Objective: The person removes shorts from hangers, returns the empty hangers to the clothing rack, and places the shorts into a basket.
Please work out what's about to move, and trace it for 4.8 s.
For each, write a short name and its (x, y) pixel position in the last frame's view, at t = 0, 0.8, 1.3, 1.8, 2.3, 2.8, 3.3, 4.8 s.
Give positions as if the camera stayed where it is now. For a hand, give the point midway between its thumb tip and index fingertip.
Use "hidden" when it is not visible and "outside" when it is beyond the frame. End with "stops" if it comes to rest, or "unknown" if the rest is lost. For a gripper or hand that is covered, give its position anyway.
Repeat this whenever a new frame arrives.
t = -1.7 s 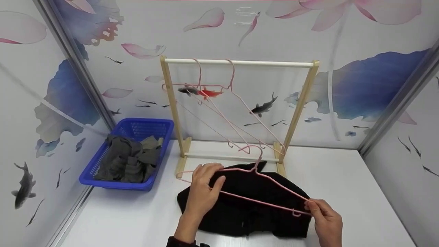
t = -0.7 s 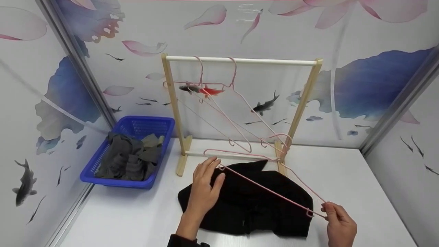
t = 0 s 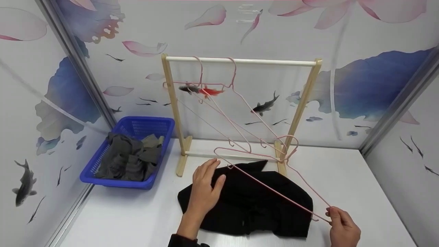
pink wire hanger: (278, 177) (287, 169) (287, 160) (287, 149) (284, 140) (282, 129) (280, 111) (272, 112)
left hand: (226, 169) (225, 168) (225, 166) (228, 160) (230, 158) (231, 156) unknown
right hand: (333, 205) (339, 199) (341, 191) (344, 180) (342, 170) (341, 160) (340, 144) (323, 162)

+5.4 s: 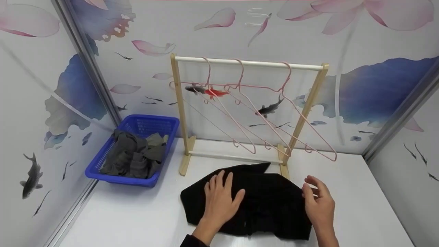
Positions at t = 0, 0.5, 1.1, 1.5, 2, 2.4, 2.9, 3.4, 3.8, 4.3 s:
black shorts: (248, 202) (248, 202) (248, 202) (248, 202) (248, 202) (248, 202) (248, 200) (238, 200) (234, 200) (232, 205)
left hand: (240, 180) (245, 187) (252, 196) (255, 195) (258, 196) (257, 197) (256, 199) (246, 202) (239, 196) (234, 205)
right hand: (309, 179) (292, 188) (287, 195) (287, 195) (287, 194) (286, 191) (286, 189) (283, 190) (280, 191) (277, 193)

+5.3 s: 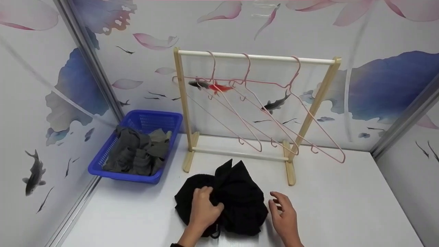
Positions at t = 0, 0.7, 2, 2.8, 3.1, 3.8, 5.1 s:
black shorts: (223, 199) (216, 186) (201, 163) (189, 149) (181, 143) (163, 129) (139, 136)
left hand: (221, 196) (207, 184) (190, 163) (176, 149) (168, 144) (148, 128) (127, 134)
right hand: (273, 195) (269, 194) (265, 190) (257, 185) (256, 182) (249, 176) (248, 178)

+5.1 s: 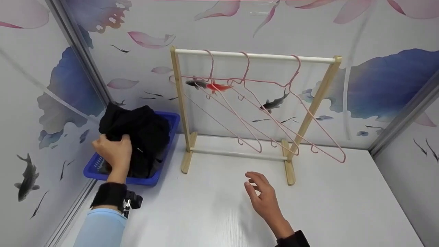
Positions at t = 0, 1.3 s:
left hand: (123, 136) (156, 139)

